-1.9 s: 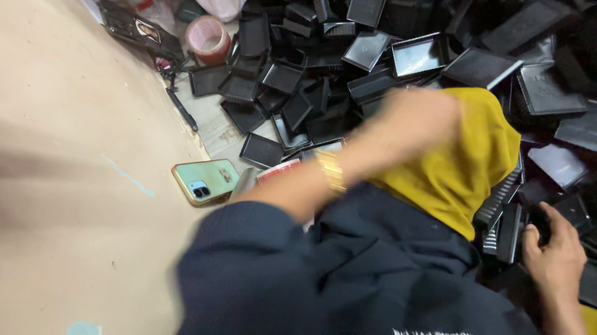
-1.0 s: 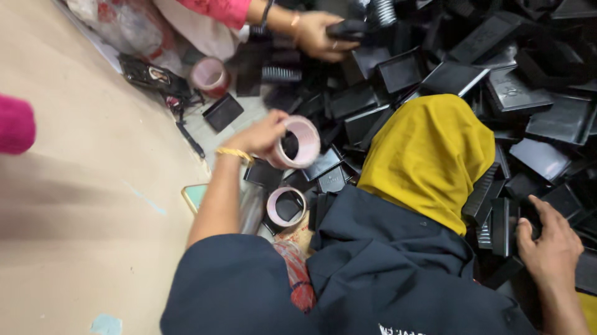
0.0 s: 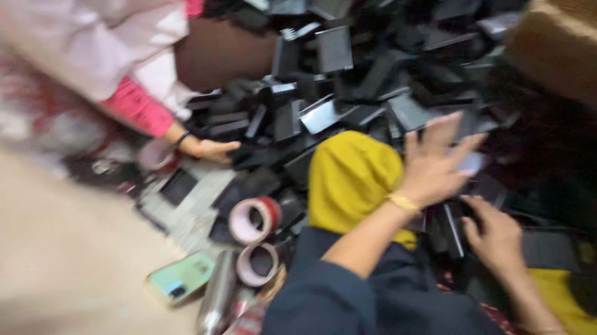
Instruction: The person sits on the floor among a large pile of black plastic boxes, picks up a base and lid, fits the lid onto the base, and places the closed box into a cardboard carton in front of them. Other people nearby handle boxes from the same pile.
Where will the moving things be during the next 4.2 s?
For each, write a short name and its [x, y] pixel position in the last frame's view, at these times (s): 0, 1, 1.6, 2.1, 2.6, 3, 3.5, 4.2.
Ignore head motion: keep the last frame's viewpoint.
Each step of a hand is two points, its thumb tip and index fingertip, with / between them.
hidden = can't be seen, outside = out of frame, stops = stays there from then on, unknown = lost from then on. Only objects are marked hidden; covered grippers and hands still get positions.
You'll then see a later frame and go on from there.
black ribbed plastic box base: hidden [412, 212] [398, 191] [392, 206] [398, 201] [426, 218] [476, 253] [487, 287]
black plastic box lid: hidden [485, 278] [485, 278] [485, 278] [478, 271] [577, 248] [548, 259] [512, 276]
left hand: [477, 173]/[490, 135] [422, 169]/[424, 152] [414, 185]/[412, 149] [385, 162]/[407, 168] [386, 148]/[406, 152] [450, 181]/[467, 180] [499, 207]/[505, 210] [519, 238]/[517, 234]
right hand: [466, 220]/[468, 198] [535, 249]/[548, 229] [530, 268]/[539, 242] [534, 278]/[585, 266] [477, 278]/[495, 267] [567, 258]/[584, 243] [518, 260]/[537, 230] [511, 257]/[474, 248]

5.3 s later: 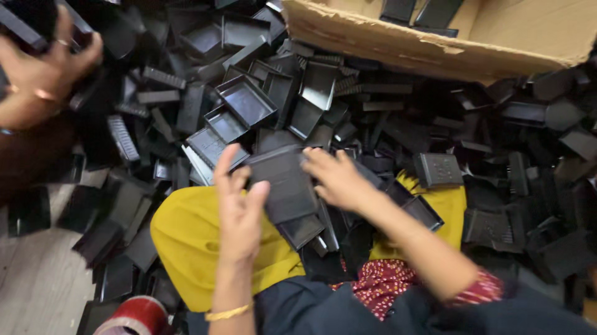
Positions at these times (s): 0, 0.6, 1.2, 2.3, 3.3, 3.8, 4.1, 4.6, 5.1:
black ribbed plastic box base: [283, 184] [331, 224] [339, 232] [285, 197] [320, 239] hidden hidden hidden hidden
black plastic box lid: hidden [344, 214] [348, 232] [299, 204] [322, 231] hidden hidden hidden hidden
black ribbed plastic box base: hidden hidden hidden hidden hidden hidden [285, 163] [312, 216] [327, 211]
left hand: [266, 184]/[240, 154] [315, 195]/[328, 185] [323, 192]/[334, 190] [260, 199]/[249, 174] [287, 203]/[285, 219] [310, 178]/[297, 176] [292, 173]/[274, 162] [294, 179]/[317, 172] [308, 187]/[322, 171]
right hand: [321, 186]/[312, 163] [342, 238]/[358, 213] [347, 235]/[338, 209] [323, 247]/[323, 200] [334, 257]/[327, 230] [435, 88]/[426, 84] [328, 210]/[331, 185] [330, 221]/[338, 194] [334, 232]/[338, 200]

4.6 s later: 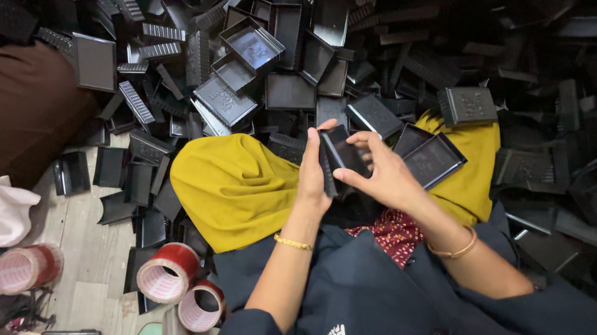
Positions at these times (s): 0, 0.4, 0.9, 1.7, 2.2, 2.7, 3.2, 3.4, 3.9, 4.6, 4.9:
black ribbed plastic box base: [328, 166] [343, 158] [347, 181] hidden hidden hidden hidden hidden hidden hidden hidden
black plastic box lid: [345, 156] [353, 157] [350, 169] hidden hidden hidden hidden hidden hidden hidden hidden
black ribbed plastic box base: [331, 110] [331, 110] [331, 110] [331, 110] [341, 108] [343, 158] [340, 174] [345, 168] [352, 179] hidden hidden
black plastic box lid: hidden hidden hidden hidden [353, 169] [359, 162] [350, 168] [342, 172] [344, 180] hidden hidden
black plastic box lid: hidden hidden hidden hidden hidden hidden hidden hidden hidden [369, 171] [355, 163]
left hand: [307, 128]/[332, 120] [322, 134]/[337, 117] [332, 152]/[315, 168] [319, 121]/[315, 80] [345, 129]/[335, 110] [314, 144]/[313, 125] [297, 147]/[319, 131] [305, 145]/[328, 134] [309, 152]/[312, 165] [319, 174]/[314, 148] [296, 149]/[320, 134]
right hand: [346, 169]/[355, 141] [351, 180]/[355, 147] [367, 200]/[364, 179] [382, 172]/[364, 158] [377, 180]/[357, 159] [366, 172]/[345, 168] [345, 196]/[357, 152] [339, 206]/[354, 164] [343, 211]/[346, 185] [369, 195]/[379, 151] [347, 177]/[357, 143]

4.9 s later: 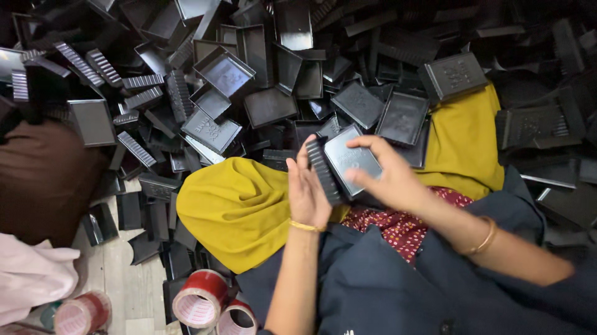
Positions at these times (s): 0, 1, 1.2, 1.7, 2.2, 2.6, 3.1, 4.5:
black ribbed plastic box base: [325, 173] [330, 177] [337, 184] [308, 81] hidden hidden hidden hidden
black plastic box lid: [353, 160] [340, 170] [340, 175] [311, 74] hidden hidden hidden hidden
black ribbed plastic box base: hidden hidden hidden hidden [317, 129] [326, 134] [349, 147] [317, 152]
black plastic box lid: hidden hidden hidden [358, 191] [352, 190] [393, 134] [375, 151] [320, 145]
left hand: [292, 159]/[312, 138] [309, 161]/[318, 139] [316, 154]/[316, 158] [244, 146]/[256, 147] [277, 137]/[272, 126] [332, 171]/[335, 117] [370, 166]/[335, 118] [281, 159]/[286, 154]
right hand: [347, 175]/[350, 140] [349, 202]/[346, 162] [359, 188]/[343, 179] [335, 91]/[364, 85] [348, 196]/[344, 172] [422, 136]/[414, 113] [379, 187]/[381, 134] [348, 158]/[355, 138]

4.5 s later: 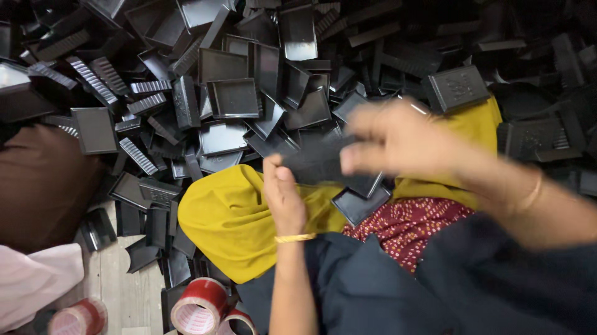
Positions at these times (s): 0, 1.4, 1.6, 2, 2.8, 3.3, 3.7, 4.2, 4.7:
black ribbed plastic box base: hidden [271, 143] [271, 143] [282, 143] [292, 182] [308, 185] [338, 186] [340, 182] [351, 176]
black plastic box lid: hidden hidden hidden hidden hidden [375, 156] [394, 159] [348, 170] [359, 168]
left hand: [283, 166]/[287, 162] [290, 151]/[310, 158] [279, 158]/[294, 166] [281, 127]/[269, 127] [244, 174]/[270, 146] [267, 166]/[294, 151] [302, 161]/[323, 151] [309, 161]/[343, 148] [308, 158]/[336, 141]
right hand: [350, 166]/[357, 147] [352, 189]/[337, 178] [347, 201]/[352, 179] outside [387, 61]/[374, 49] [393, 159]/[384, 126] [406, 130]/[395, 118] [370, 209]/[356, 177] [366, 202]/[369, 166]

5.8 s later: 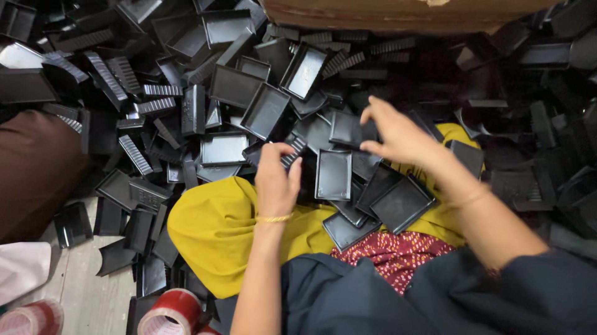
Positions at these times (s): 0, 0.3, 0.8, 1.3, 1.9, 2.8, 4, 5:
black ribbed plastic box base: [290, 154] [313, 181] [322, 195] [331, 198] [312, 179] hidden hidden hidden
black plastic box lid: [353, 129] [377, 150] [339, 183] [341, 194] [316, 173] hidden hidden hidden
black ribbed plastic box base: hidden hidden hidden hidden hidden [278, 109] [280, 99] [324, 197]
left hand: [298, 161]/[289, 151] [283, 178]/[282, 156] [304, 170]/[316, 150] [315, 179]/[328, 153] [266, 179]/[279, 181] [309, 184]/[324, 174] [291, 110]/[294, 114] [290, 174]/[320, 161]
right hand: [360, 147]/[361, 118] [371, 168]/[377, 141] [348, 216]/[348, 178] [343, 229]/[345, 189] [337, 184]/[352, 167] [339, 216]/[352, 169] [393, 71]/[389, 89] [343, 197]/[349, 178]

